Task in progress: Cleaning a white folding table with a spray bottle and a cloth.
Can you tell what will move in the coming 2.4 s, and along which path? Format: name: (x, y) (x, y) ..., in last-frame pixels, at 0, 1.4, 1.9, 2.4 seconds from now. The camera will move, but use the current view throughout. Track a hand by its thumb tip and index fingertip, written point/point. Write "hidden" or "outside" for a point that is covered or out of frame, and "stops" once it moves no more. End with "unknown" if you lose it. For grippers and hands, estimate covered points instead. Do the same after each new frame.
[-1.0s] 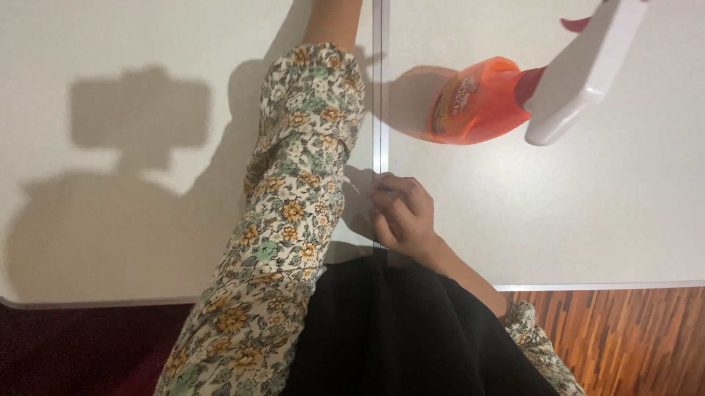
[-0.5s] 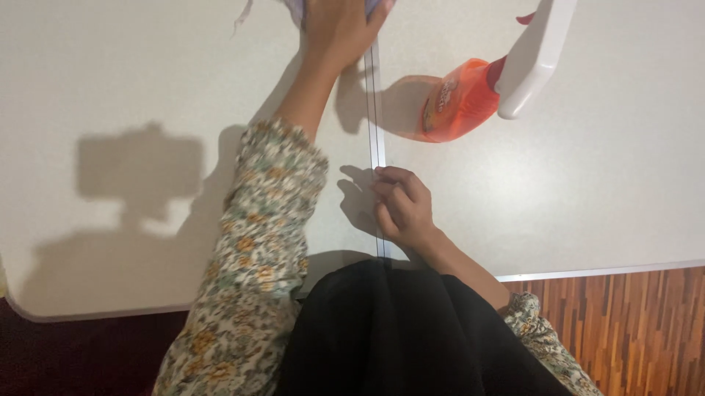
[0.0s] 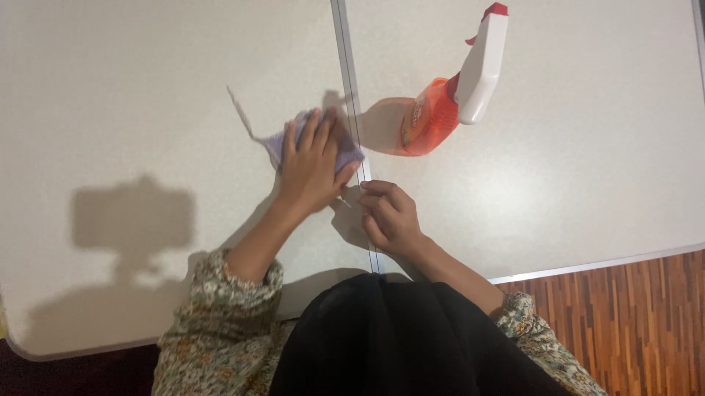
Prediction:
purple cloth: (313, 143) (242, 243) (140, 267) (71, 282)
left hand: (356, 165)/(335, 120) (292, 246)/(258, 211) (188, 244)/(134, 232) (110, 247)/(48, 252)
right hand: (369, 211)/(363, 201) (303, 227)/(291, 216) stops

